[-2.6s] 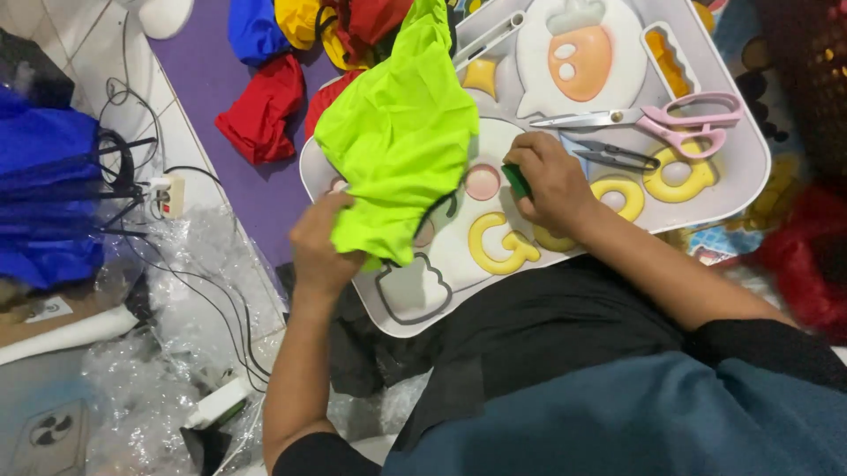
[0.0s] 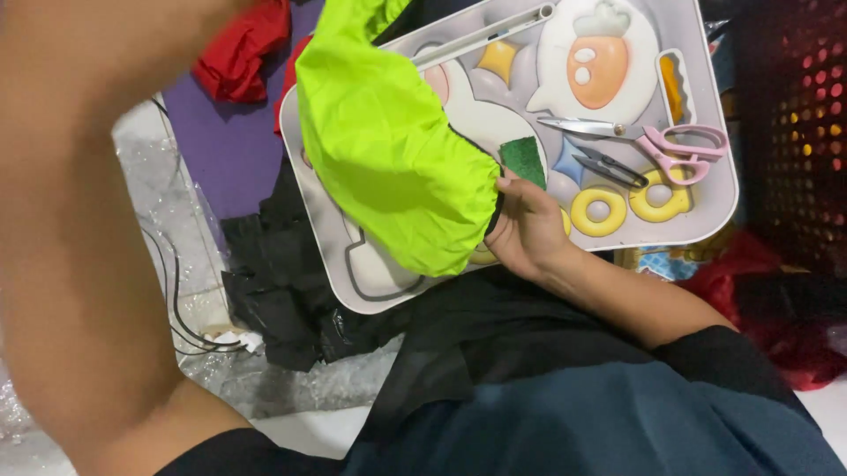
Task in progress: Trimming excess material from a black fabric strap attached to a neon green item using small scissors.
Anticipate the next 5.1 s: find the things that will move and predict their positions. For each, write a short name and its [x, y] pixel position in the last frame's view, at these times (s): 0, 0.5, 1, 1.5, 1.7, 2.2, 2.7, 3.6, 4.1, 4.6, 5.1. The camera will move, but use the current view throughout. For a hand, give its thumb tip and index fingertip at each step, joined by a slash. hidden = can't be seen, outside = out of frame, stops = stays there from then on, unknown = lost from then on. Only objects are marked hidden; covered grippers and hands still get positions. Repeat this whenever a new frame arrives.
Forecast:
neon green fabric cover with black strap: [390, 152] [393, 106] [361, 121] [216, 261] [219, 196] [430, 97] [443, 149] [390, 166] [374, 171] [421, 172] [418, 168]
left hand: [265, 30]/[215, 15] [439, 209]/[411, 176] [319, 253]/[300, 240] [131, 210]/[125, 185] [41, 195]/[35, 165] [308, 95]/[293, 20] [411, 132]/[410, 120] [329, 124]/[326, 139] [368, 119]/[337, 92] [394, 107]/[422, 101] [408, 124]/[406, 113]
right hand: [499, 183]/[470, 156] [481, 185]/[463, 154] [498, 151]/[498, 125] [397, 195]/[385, 170] [453, 170]/[446, 131] [487, 132]/[488, 107] [495, 89]/[509, 53] outside [430, 150]/[423, 124] [462, 100]/[459, 102] [436, 98]/[439, 87]

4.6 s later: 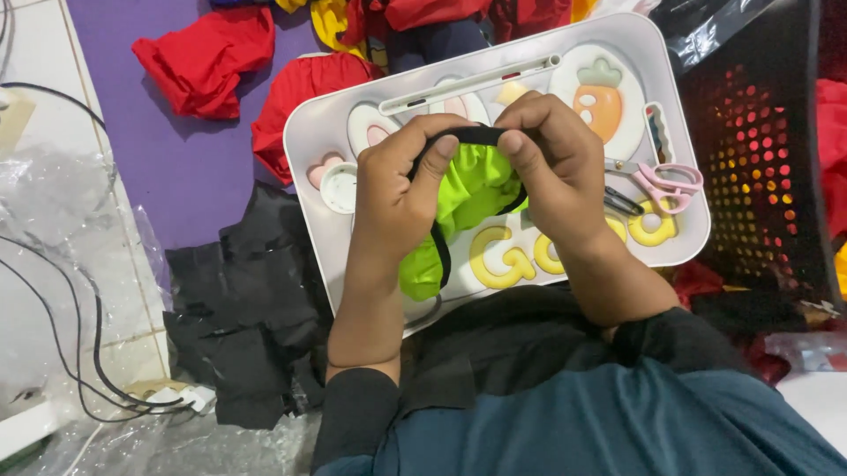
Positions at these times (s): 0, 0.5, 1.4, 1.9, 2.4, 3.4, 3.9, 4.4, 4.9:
neon green fabric cover with black strap: [461, 196] [458, 193] [456, 192] [455, 201] [447, 208] [463, 209] [465, 207] [471, 196] [465, 198]
small black thread snips: [622, 202] [622, 202] [609, 186] [548, 163] [504, 151] [529, 159] [514, 157] [558, 132] [537, 137]
left hand: [449, 134]/[472, 131] [460, 150]/[454, 140] [446, 148]/[447, 129] [452, 153]/[457, 137] [453, 148]/[461, 143] [482, 150]/[474, 140] [486, 159]/[474, 149] [467, 136]/[472, 127] [474, 148]/[458, 122]
right hand: [506, 133]/[494, 136] [474, 131]/[478, 122] [617, 207]/[621, 183] [543, 181]/[548, 142] [498, 164]/[499, 129] [523, 171]/[524, 137] [513, 172]/[519, 147] [556, 152]/[554, 121] [538, 162]/[533, 127]

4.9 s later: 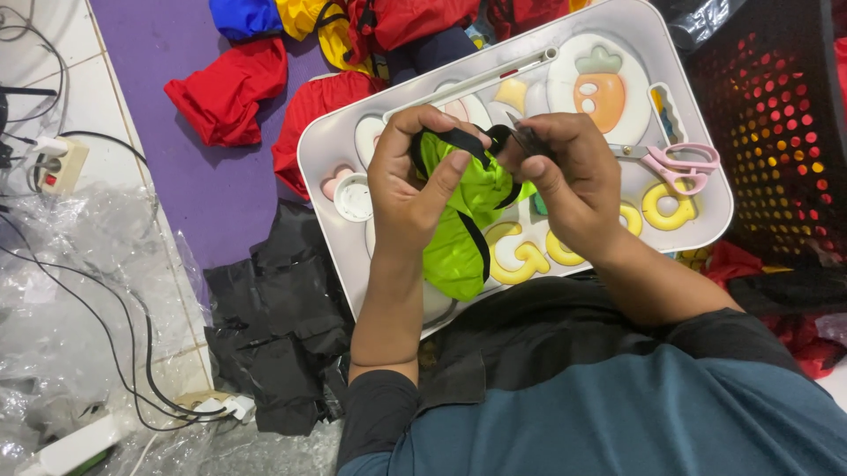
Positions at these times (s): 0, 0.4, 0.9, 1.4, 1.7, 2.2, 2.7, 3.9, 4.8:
neon green fabric cover with black strap: [463, 201] [464, 207] [467, 210] [466, 207] [466, 214] [467, 214] [466, 215] [483, 213] [483, 210]
small black thread snips: [527, 136] [508, 150] [506, 154] [534, 148] [513, 161] [509, 158] [516, 155] [550, 135] [522, 152]
left hand: [465, 152]/[449, 129] [474, 153]/[461, 122] [482, 159]/[464, 127] [475, 151]/[463, 134] [478, 157]/[466, 130] [477, 160]/[464, 133] [488, 163]/[466, 121] [495, 148]/[502, 127] [486, 144]/[481, 129]
right hand: [531, 160]/[524, 127] [509, 165]/[511, 128] [515, 161]/[514, 132] [528, 164]/[536, 127] [510, 174]/[516, 137] [512, 171]/[517, 138] [520, 164]/[522, 128] [514, 154]/[519, 143] [512, 169]/[519, 129]

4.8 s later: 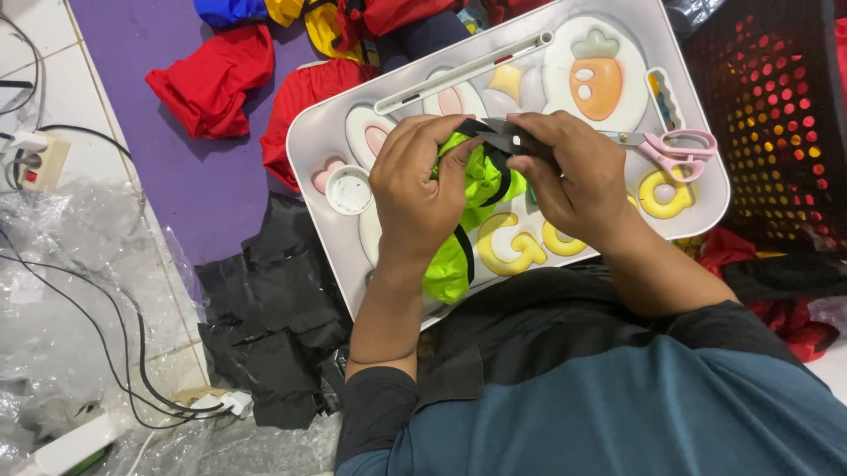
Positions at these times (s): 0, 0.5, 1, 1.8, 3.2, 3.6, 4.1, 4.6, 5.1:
neon green fabric cover with black strap: [474, 201] [475, 201] [474, 202] [471, 201] [457, 208] [460, 209] [459, 213] [467, 209] [470, 218]
small black thread snips: [513, 139] [509, 136] [507, 139] [513, 140] [532, 144] [517, 145] [515, 150] [515, 147] [537, 131]
left hand: [475, 131]/[469, 115] [476, 133]/[471, 121] [477, 130]/[472, 117] [475, 133]/[472, 121] [471, 161]/[453, 109] [472, 162]/[452, 108] [473, 165]/[449, 103] [476, 160]/[459, 125] [492, 161]/[493, 123]
right hand: [504, 157]/[510, 115] [512, 145]/[511, 117] [511, 150]/[511, 118] [515, 153]/[514, 118] [518, 162]/[521, 126] [508, 157]/[517, 131] [517, 164]/[524, 130] [516, 160]/[516, 129] [515, 158]/[533, 116]

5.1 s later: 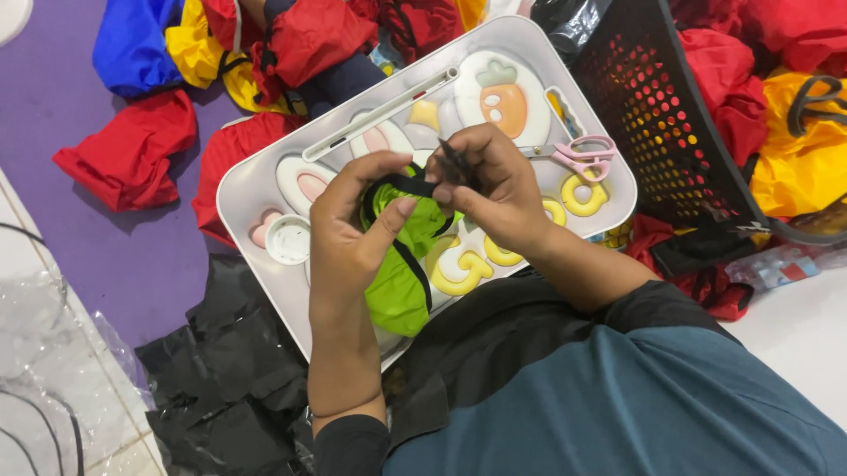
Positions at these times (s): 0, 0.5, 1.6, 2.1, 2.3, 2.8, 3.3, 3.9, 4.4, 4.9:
small black thread snips: [453, 164] [457, 158] [442, 178] [461, 164] [452, 178] [444, 176] [441, 180] [440, 176] [442, 176] [460, 171]
left hand: [414, 198]/[409, 164] [393, 180]/[394, 168] [410, 199]/[391, 172] [385, 190]/[390, 172] [378, 183]/[382, 168] [383, 183]/[385, 170] [382, 183]/[386, 168] [380, 179]/[384, 164] [393, 187]/[402, 171] [396, 189]/[408, 176]
right hand: [439, 190]/[447, 152] [441, 190]/[457, 144] [457, 189]/[448, 161] [461, 177]/[454, 145] [456, 186]/[447, 156] [452, 182]/[443, 154] [453, 188]/[442, 160] [450, 183]/[438, 154] [453, 188]/[444, 155] [458, 185]/[454, 146]

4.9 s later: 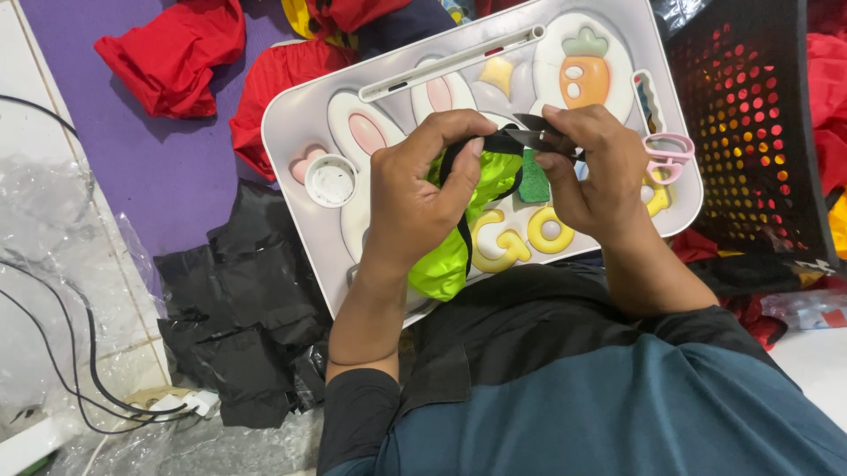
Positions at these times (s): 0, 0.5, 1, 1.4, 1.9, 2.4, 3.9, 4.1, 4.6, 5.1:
neon green fabric cover with black strap: [468, 205] [468, 207] [468, 199] [468, 195] [476, 189] [489, 149] [452, 166] stops
small black thread snips: [543, 136] [541, 136] [555, 121] [573, 119] [549, 152] [555, 192] [542, 185] [531, 188] [525, 190] [535, 184]
left hand: [473, 143]/[491, 131] [474, 150]/[491, 138] [471, 146]/[476, 109] [470, 145]/[471, 107] [486, 157]/[492, 124] [428, 147]/[447, 142] [491, 191]/[488, 183] [495, 192]/[492, 184] [489, 194]/[483, 193] [488, 189]/[486, 186]
right hand: [536, 152]/[543, 106] [530, 150]/[540, 106] [547, 137]/[559, 99] [550, 133]/[567, 90] [528, 168]/[532, 133] [567, 146]/[565, 149] [538, 197]/[543, 169] [531, 200]/[537, 173] [527, 200]/[532, 175] [536, 196]/[542, 169]

